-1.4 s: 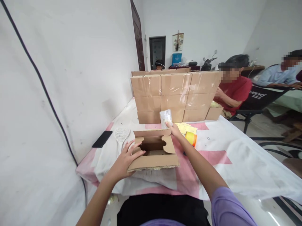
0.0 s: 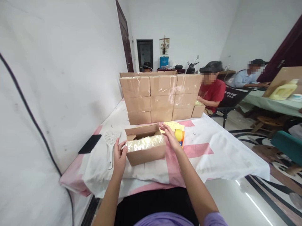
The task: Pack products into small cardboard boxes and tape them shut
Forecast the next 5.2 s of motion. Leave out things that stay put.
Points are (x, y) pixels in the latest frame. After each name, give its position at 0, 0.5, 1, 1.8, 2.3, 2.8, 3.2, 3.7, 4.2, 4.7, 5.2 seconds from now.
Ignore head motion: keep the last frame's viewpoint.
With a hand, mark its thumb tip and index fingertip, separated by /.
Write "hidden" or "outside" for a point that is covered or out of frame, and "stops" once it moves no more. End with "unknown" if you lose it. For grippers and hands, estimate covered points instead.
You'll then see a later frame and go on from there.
small cardboard box with yellow-taped flaps: (146, 146) (145, 148) (147, 139) (147, 140) (147, 140) (147, 140) (147, 140) (147, 140) (147, 140) (146, 136) (146, 143)
orange and blue tape dispenser: (180, 137) (180, 137) (173, 144) (172, 158) (183, 148) (204, 152) (189, 144) (189, 141) stops
strip of clear tape: hidden hidden hidden hidden (175, 173) (138, 176) (141, 168) (152, 169) (151, 135) (149, 130) (147, 139)
left hand: (124, 146)/(117, 138) (147, 153)/(146, 140) (154, 148)/(158, 144) (168, 154)/(169, 146) (174, 167)/(174, 178) (135, 172)/(134, 176) (145, 165)/(143, 163) (152, 170)/(151, 163) (145, 150)/(143, 141) (158, 142)/(160, 136) (147, 152)/(147, 148)
right hand: (164, 130)/(162, 124) (175, 140)/(174, 135) (175, 141)/(175, 141) (181, 152)/(172, 151) (193, 142)/(184, 144) (223, 147)/(212, 148) (190, 138)/(192, 138) (152, 163)/(153, 165) (161, 125)/(164, 129) (160, 124)/(162, 118) (162, 141)/(162, 132)

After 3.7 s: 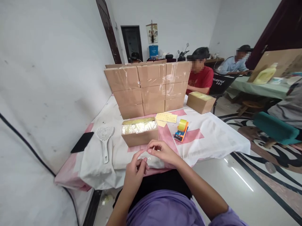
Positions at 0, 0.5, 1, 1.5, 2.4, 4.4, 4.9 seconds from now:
small cardboard box with yellow-taped flaps: (140, 132) (140, 132) (139, 128) (140, 134) (141, 140) hidden hidden
strip of clear tape: (147, 156) (143, 125) (142, 121) (141, 130) (144, 140) hidden hidden
left hand: (146, 158)/(146, 152) (139, 140)/(136, 132) (151, 132)/(153, 126) (141, 143)/(141, 138) (142, 150)/(138, 143) (112, 118)/(114, 118) (123, 110)/(121, 114)
right hand: (146, 151)/(147, 153) (152, 114)/(155, 118) (153, 115)/(154, 108) (155, 130)/(155, 122) (157, 160)/(164, 129) unknown

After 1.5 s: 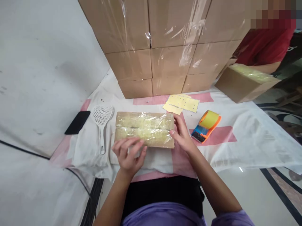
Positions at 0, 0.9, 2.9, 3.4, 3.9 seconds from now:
small cardboard box with yellow-taped flaps: (144, 130) (146, 140) hidden hidden (142, 123)
strip of clear tape: (145, 127) (150, 144) hidden hidden hidden
left hand: (145, 145)/(144, 141) (145, 158)/(140, 148) (110, 96)/(113, 96) (125, 87)/(124, 92) unknown
right hand: (169, 131)/(169, 115) (166, 172)/(185, 131) unknown

